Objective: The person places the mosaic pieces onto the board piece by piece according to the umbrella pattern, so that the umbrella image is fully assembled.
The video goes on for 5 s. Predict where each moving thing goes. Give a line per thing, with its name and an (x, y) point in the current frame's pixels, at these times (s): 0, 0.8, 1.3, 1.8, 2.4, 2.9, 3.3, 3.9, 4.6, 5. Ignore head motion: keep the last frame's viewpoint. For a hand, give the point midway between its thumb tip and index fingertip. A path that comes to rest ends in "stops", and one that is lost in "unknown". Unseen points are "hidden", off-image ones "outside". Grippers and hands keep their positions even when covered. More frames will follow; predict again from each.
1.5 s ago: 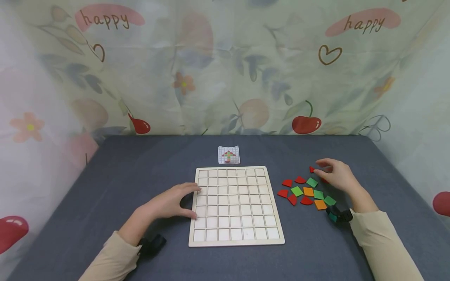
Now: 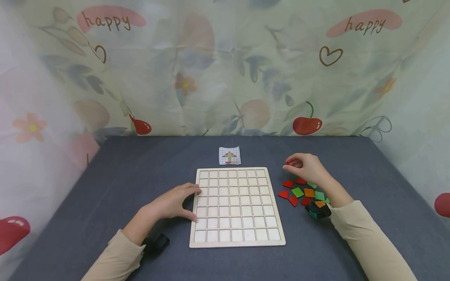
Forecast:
red triangle tile: (291, 163) (247, 175) (235, 179) (233, 182) stops
red quarter-circle tile: (288, 184) (288, 184) (288, 184) (288, 184) (288, 184) (288, 184) (288, 184) (288, 183) (276, 178) (267, 179)
right hand: (283, 165) (246, 174) (235, 178) (233, 180) (235, 178) (266, 171) (282, 179) (285, 183) (274, 179) (265, 180)

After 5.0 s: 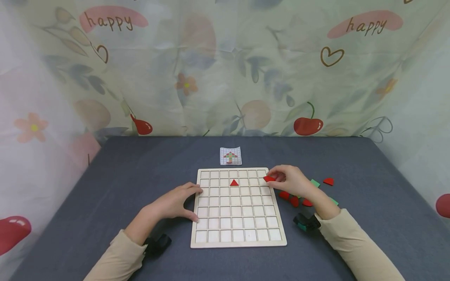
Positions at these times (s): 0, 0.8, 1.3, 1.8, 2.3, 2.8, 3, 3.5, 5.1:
red quarter-circle tile: (269, 179) (249, 187) (246, 188) stops
red quarter-circle tile: (285, 195) (285, 195) (285, 195) (285, 195) (285, 195) (285, 195) (285, 195) (283, 193) (257, 197)
right hand: (266, 180) (247, 188) (243, 189) (243, 189) (257, 180) (277, 186) (280, 191) (281, 193) (254, 198)

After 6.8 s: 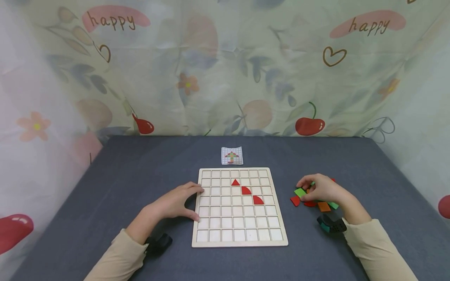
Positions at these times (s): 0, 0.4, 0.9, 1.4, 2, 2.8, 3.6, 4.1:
lime green square tile: (300, 193) (300, 192) (294, 186) (278, 183) (261, 184) (240, 189) (236, 190) (236, 190)
right hand: (295, 193) (295, 193) (290, 186) (276, 183) (259, 183) (241, 188) (236, 190) (248, 184)

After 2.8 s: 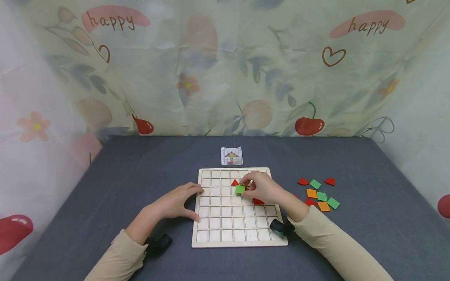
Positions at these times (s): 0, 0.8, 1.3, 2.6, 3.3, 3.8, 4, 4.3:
green square tile: (315, 184) (315, 184) (315, 184) (315, 184) (314, 184) (313, 182) (308, 178) (299, 179)
right hand: (241, 188) (236, 190) (247, 184) (311, 180) (309, 183) (308, 181) (303, 177) (294, 178)

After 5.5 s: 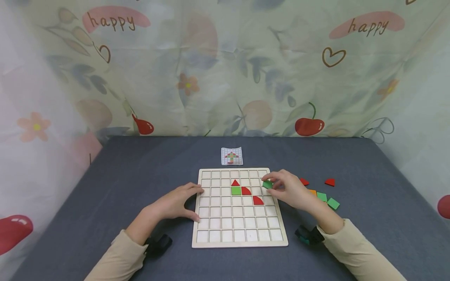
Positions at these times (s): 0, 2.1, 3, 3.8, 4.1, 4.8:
green square tile: (267, 185) (247, 200) stops
right hand: (264, 185) (247, 199) (276, 184) (305, 189) (313, 192) (309, 194)

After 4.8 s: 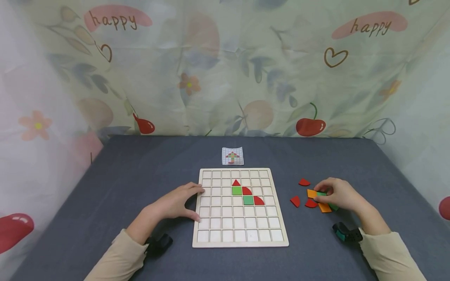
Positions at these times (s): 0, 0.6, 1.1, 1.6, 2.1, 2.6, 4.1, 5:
orange square tile: (312, 194) (301, 186) (281, 186) (265, 190) (253, 194) (244, 200) (237, 200) (237, 200)
right hand: (310, 195) (300, 186) (281, 185) (266, 189) (254, 194) (246, 199) (243, 195) (292, 183)

